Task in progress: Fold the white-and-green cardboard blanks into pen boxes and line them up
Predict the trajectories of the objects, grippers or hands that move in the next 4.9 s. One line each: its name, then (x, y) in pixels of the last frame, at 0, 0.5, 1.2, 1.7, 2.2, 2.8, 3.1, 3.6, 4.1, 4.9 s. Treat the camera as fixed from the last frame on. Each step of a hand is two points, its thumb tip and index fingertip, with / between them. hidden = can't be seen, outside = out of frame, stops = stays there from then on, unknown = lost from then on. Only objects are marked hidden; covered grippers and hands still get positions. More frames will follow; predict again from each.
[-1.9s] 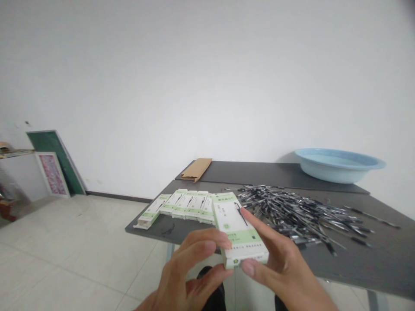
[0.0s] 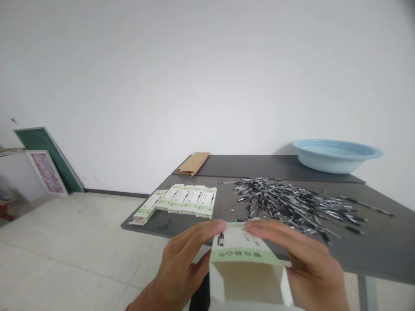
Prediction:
white-and-green cardboard pen box: (245, 262) (242, 263) (245, 264) (246, 277) (238, 282) (238, 281) (243, 286) (239, 292) (203, 233) (183, 224)
left hand: (211, 247)/(222, 230) (211, 248)/(222, 230) (215, 250)/(222, 231) (211, 257)/(218, 238) (206, 262)/(213, 245) (203, 264)/(212, 246) (207, 265)/(213, 247) (206, 273)/(211, 252) (198, 249)/(200, 238) (171, 238)/(174, 224)
right hand: (256, 251)/(251, 236) (256, 252)/(251, 238) (251, 253)/(248, 235) (252, 257)/(245, 241) (246, 269)/(239, 250) (244, 265)/(238, 248) (246, 266)/(239, 252) (250, 278)/(239, 260) (226, 240)/(232, 209) unknown

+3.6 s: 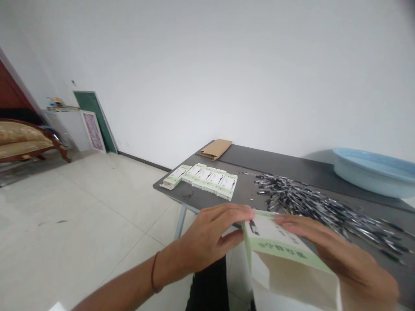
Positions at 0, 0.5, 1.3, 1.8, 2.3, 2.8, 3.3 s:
white-and-green cardboard pen box: (284, 257) (232, 208) (213, 198) (204, 189) (206, 196) (251, 191) (240, 187)
left hand: (248, 236)/(257, 220) (227, 218)/(228, 211) (201, 204)/(206, 193) (193, 204)/(201, 195) (198, 214)/(205, 208) (250, 208)/(258, 200) (242, 201)/(248, 194)
right hand: (297, 251)/(285, 235) (254, 219)/(260, 196) unknown

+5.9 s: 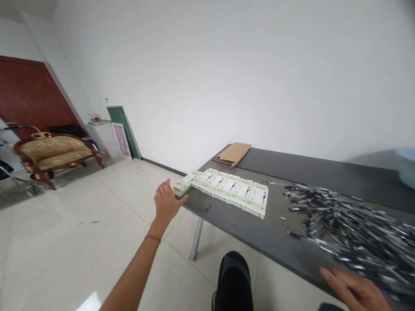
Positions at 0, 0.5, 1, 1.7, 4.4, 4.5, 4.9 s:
white-and-green cardboard pen box: (187, 181) (184, 181) (167, 192) (261, 281) (258, 253) (258, 257) (258, 264)
left hand: (186, 193)/(173, 182) (179, 192)/(171, 182) (173, 197)/(161, 181) outside unknown

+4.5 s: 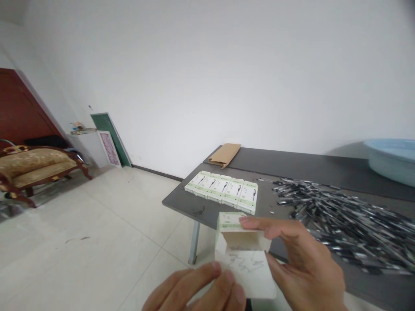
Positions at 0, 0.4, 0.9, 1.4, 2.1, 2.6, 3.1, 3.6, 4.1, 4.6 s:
white-and-green cardboard pen box: (243, 251) (241, 258) (240, 253) (237, 242) (239, 236) (242, 228) (242, 230) (245, 230) (247, 229) (250, 235)
right hand: (258, 244)/(266, 242) (259, 255)/(265, 247) (255, 250)/(257, 244) (256, 251)/(265, 243) (254, 253)/(252, 245) (257, 249)/(252, 249) (260, 253)/(255, 254) (264, 258)/(252, 256) unknown

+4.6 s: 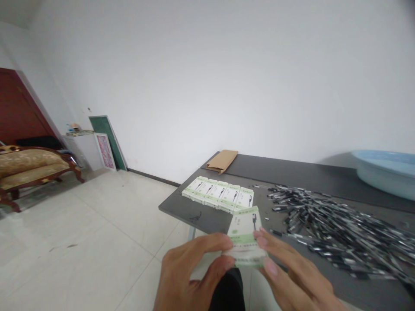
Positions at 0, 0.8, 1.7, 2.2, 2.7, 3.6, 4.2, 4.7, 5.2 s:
white-and-green cardboard pen box: (245, 236) (248, 243) (243, 231) (200, 196) (185, 182) (186, 182) (183, 179) (186, 183) (189, 181)
left hand: (228, 257)/(230, 247) (242, 276)/(242, 244) (237, 265)/(243, 254) (187, 211)/(192, 205) (179, 188)/(178, 184) (180, 187)/(178, 183) (180, 184)/(177, 180) (182, 193)/(183, 188) (192, 190)/(198, 190)
right hand: (270, 270)/(257, 267) (265, 260)/(254, 260) (260, 270)/(250, 255) (272, 256)/(276, 259) (271, 258)/(289, 276) (269, 256)/(287, 275) (270, 255)/(290, 273) (270, 255)/(291, 272) (270, 251)/(290, 267)

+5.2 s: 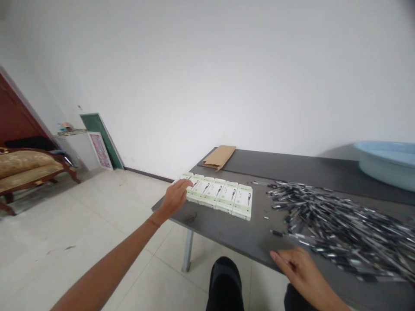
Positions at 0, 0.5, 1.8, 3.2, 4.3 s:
left hand: (186, 191)/(193, 190) (250, 244)/(250, 249) stops
right hand: (271, 255)/(292, 272) (280, 242)/(298, 261) (281, 241)/(300, 260) (278, 249)/(301, 269) (279, 250)/(302, 267)

